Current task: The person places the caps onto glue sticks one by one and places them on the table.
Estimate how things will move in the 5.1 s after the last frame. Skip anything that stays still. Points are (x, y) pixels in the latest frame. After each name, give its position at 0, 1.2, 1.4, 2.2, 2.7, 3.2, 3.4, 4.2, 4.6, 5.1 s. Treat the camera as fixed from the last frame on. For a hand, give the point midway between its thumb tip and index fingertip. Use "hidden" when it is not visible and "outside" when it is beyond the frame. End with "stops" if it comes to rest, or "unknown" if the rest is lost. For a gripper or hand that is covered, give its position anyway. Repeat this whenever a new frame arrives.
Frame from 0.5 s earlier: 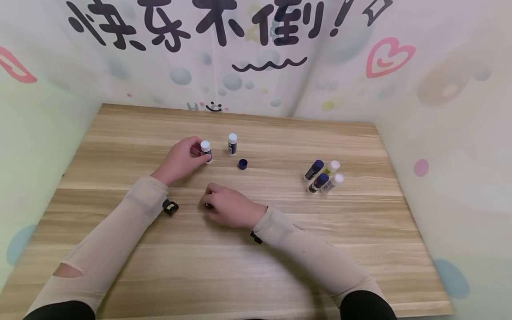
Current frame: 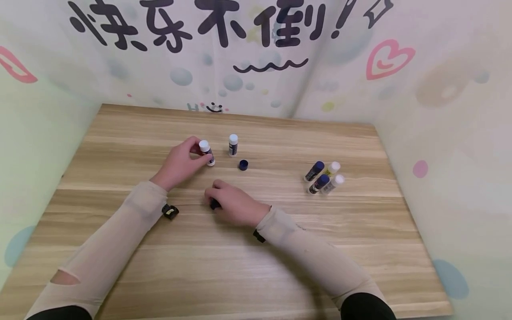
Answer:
glue stick with dark blue label: (207, 153) (220, 159) (220, 161) (220, 166) (220, 164) (225, 161) (226, 161) (229, 162) stops
dark blue glue stick cap: (214, 204) (239, 152) (237, 151) (234, 155) (232, 155) (235, 155) (235, 157) (240, 160) (239, 158) (240, 162)
left hand: (208, 152) (223, 160) (224, 161) (229, 165) (229, 164) (231, 162) (231, 164) (236, 165) stops
right hand: (213, 205) (240, 153) (241, 152) (236, 154) (236, 155) (235, 152) (236, 154) (240, 158) stops

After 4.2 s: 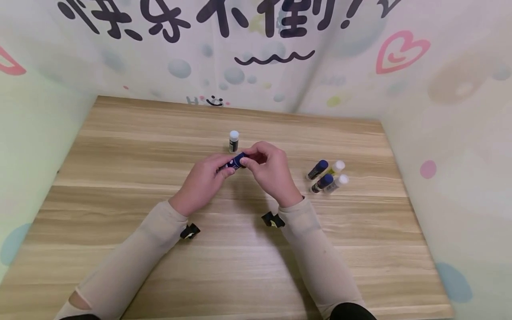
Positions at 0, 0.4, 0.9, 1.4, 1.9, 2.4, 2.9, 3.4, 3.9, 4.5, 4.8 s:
glue stick with dark blue label: (230, 165) (229, 164) (232, 166) (231, 169) (236, 179) (272, 169) (295, 171) stops
dark blue glue stick cap: (241, 159) (240, 157) (241, 162) (246, 161) (245, 168) (280, 161) (301, 163) stops
left hand: (237, 164) (235, 164) (238, 164) (240, 164) (235, 170) (218, 172) (210, 171) (204, 167) (203, 165) (215, 145) (225, 140)
right hand: (240, 157) (238, 155) (240, 157) (236, 159) (238, 171) (272, 168) (296, 166) (300, 167) (300, 167) (279, 159) (258, 159)

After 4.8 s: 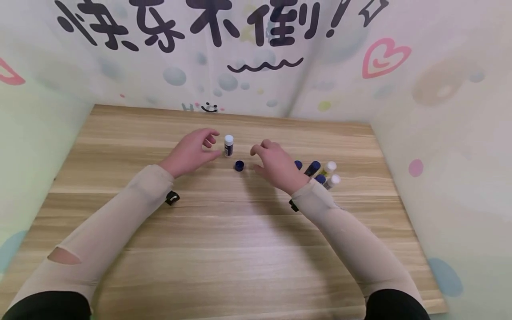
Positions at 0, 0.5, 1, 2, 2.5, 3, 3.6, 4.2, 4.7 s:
dark blue glue stick cap: (239, 165) (239, 165) (238, 166) (246, 147) (238, 138) (237, 140) (237, 144) (238, 145) (242, 138)
left hand: (220, 144) (229, 146) (231, 149) (231, 151) (233, 157) (234, 157) (235, 158) (235, 159) (237, 149)
right hand: (252, 161) (236, 164) (234, 167) (242, 147) (238, 140) (236, 139) (234, 143) (234, 145) (239, 135)

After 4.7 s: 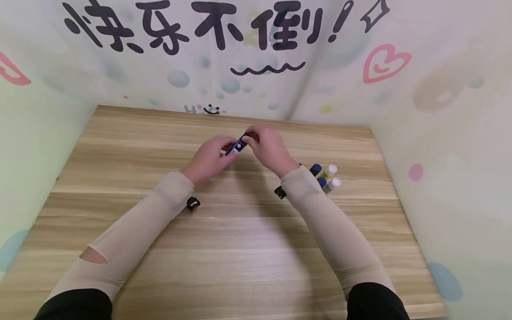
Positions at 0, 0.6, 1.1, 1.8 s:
glue stick with dark blue label: (236, 148) (240, 151) (248, 159) hidden
dark blue glue stick cap: (245, 140) (248, 140) (254, 146) hidden
left hand: (239, 150) (242, 156) (251, 161) unknown
right hand: (242, 137) (245, 139) (248, 148) unknown

